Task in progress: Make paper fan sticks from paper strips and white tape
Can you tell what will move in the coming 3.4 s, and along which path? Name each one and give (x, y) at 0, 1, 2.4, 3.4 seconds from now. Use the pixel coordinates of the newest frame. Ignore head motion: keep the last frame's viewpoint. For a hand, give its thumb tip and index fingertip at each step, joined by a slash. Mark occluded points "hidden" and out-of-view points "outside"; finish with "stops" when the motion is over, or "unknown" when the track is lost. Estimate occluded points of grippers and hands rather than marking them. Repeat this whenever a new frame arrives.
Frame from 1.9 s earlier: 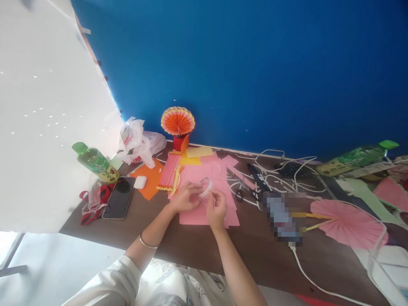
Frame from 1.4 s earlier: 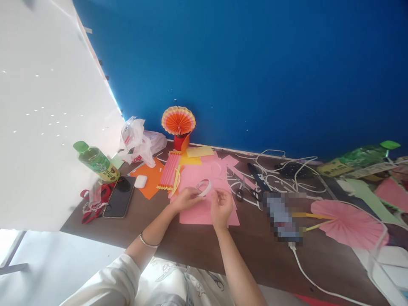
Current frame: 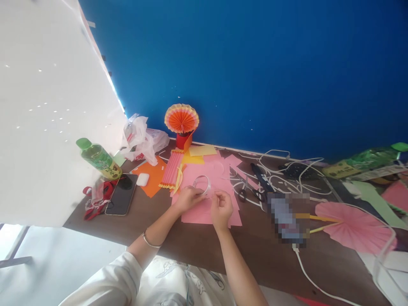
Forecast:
left hand: (208, 196)/(196, 201) (206, 194)/(208, 192) (206, 197)/(209, 192) (206, 201)/(209, 199)
right hand: (215, 194)/(216, 194) (216, 192)/(219, 184) (214, 191)/(214, 190) (216, 191)/(218, 191)

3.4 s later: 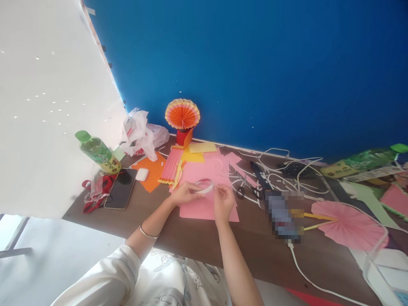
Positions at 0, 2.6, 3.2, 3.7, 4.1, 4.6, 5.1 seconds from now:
white tape roll: (204, 187) (199, 185) (191, 181) (183, 179) (178, 177) (177, 178) (189, 183)
black and yellow utility knife: (259, 177) (242, 191) (232, 197) (229, 196) stops
left hand: (206, 196)/(208, 195) (194, 181)/(193, 186) (183, 169)/(180, 179) (177, 166)/(175, 178) (174, 166)/(173, 178) (174, 165)/(173, 177) (187, 174)/(187, 182)
right hand: (216, 187)/(217, 188) (242, 205)/(241, 200) (232, 207)/(233, 203) stops

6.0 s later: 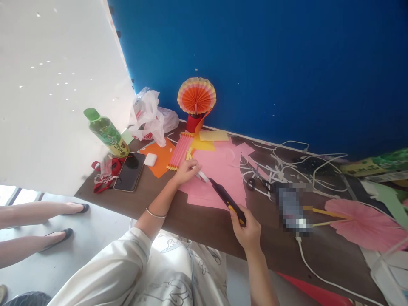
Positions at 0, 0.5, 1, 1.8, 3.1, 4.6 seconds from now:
black and yellow utility knife: (228, 201) (226, 199) (226, 198) (222, 193) (226, 192) (239, 197)
left hand: (203, 166)/(193, 173) (203, 165)/(193, 172) (203, 165)/(193, 171) (203, 163)/(189, 169) (203, 162)/(191, 170) (197, 154)/(191, 165)
right hand: (233, 212)/(234, 206) (231, 209)/(231, 203) (231, 209)/(232, 202) (233, 205)/(225, 192) (232, 202)/(226, 186) (242, 205)/(238, 190)

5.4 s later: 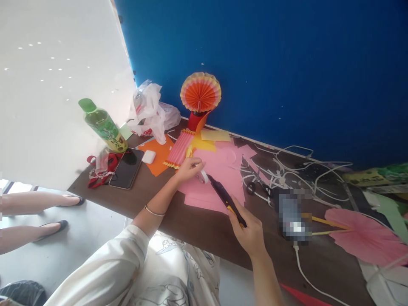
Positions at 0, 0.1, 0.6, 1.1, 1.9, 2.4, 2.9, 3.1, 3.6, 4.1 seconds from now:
black and yellow utility knife: (228, 201) (225, 200) (225, 200) (224, 198) (224, 197) (222, 196) (221, 195) (221, 196) (224, 197) (221, 196)
right hand: (230, 211)/(230, 195) (229, 211)/(229, 194) (229, 210)/(227, 195) (228, 209)/(226, 192) stops

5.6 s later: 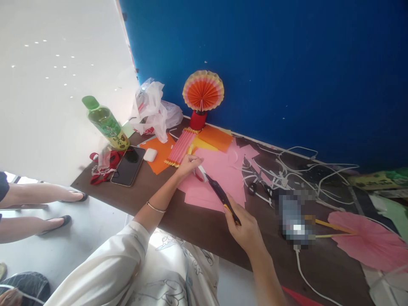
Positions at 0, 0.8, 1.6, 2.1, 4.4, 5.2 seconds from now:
white tape roll: (200, 173) (201, 175) (202, 176) (201, 175) (205, 162) (205, 165)
black and yellow utility knife: (223, 198) (228, 207) (225, 201) (225, 203) (257, 204) (259, 188)
left hand: (205, 159)/(193, 168) (206, 161)/(192, 169) (207, 165)/(194, 170) (206, 163)/(192, 168) (196, 151)/(195, 162) (202, 158)/(207, 158)
right hand: (227, 211)/(226, 193) (231, 216)/(231, 200) (230, 213)/(228, 195) (230, 215)/(228, 196) (249, 217)/(261, 206) (210, 177)/(208, 175)

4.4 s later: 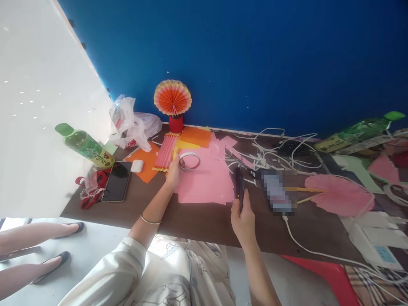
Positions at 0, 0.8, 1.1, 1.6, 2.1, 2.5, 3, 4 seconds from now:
white tape roll: (189, 161) (189, 163) (195, 165) (195, 163) (195, 164) (193, 165) (193, 166) (196, 168)
black and yellow utility knife: (240, 187) (238, 172) stops
left hand: (178, 152)/(180, 162) (185, 158)/(189, 156) (194, 169)/(196, 160) (199, 173)/(203, 166) (199, 171)/(202, 169) (197, 172)/(201, 169) (198, 172)/(202, 170) (200, 174)/(204, 170)
right hand: (237, 201)/(246, 188) (196, 173)/(194, 171) (194, 174)/(195, 172) (203, 173)/(200, 169) (204, 177)/(198, 168) (201, 178)/(196, 172) (200, 178)/(195, 173) (203, 175)/(200, 175)

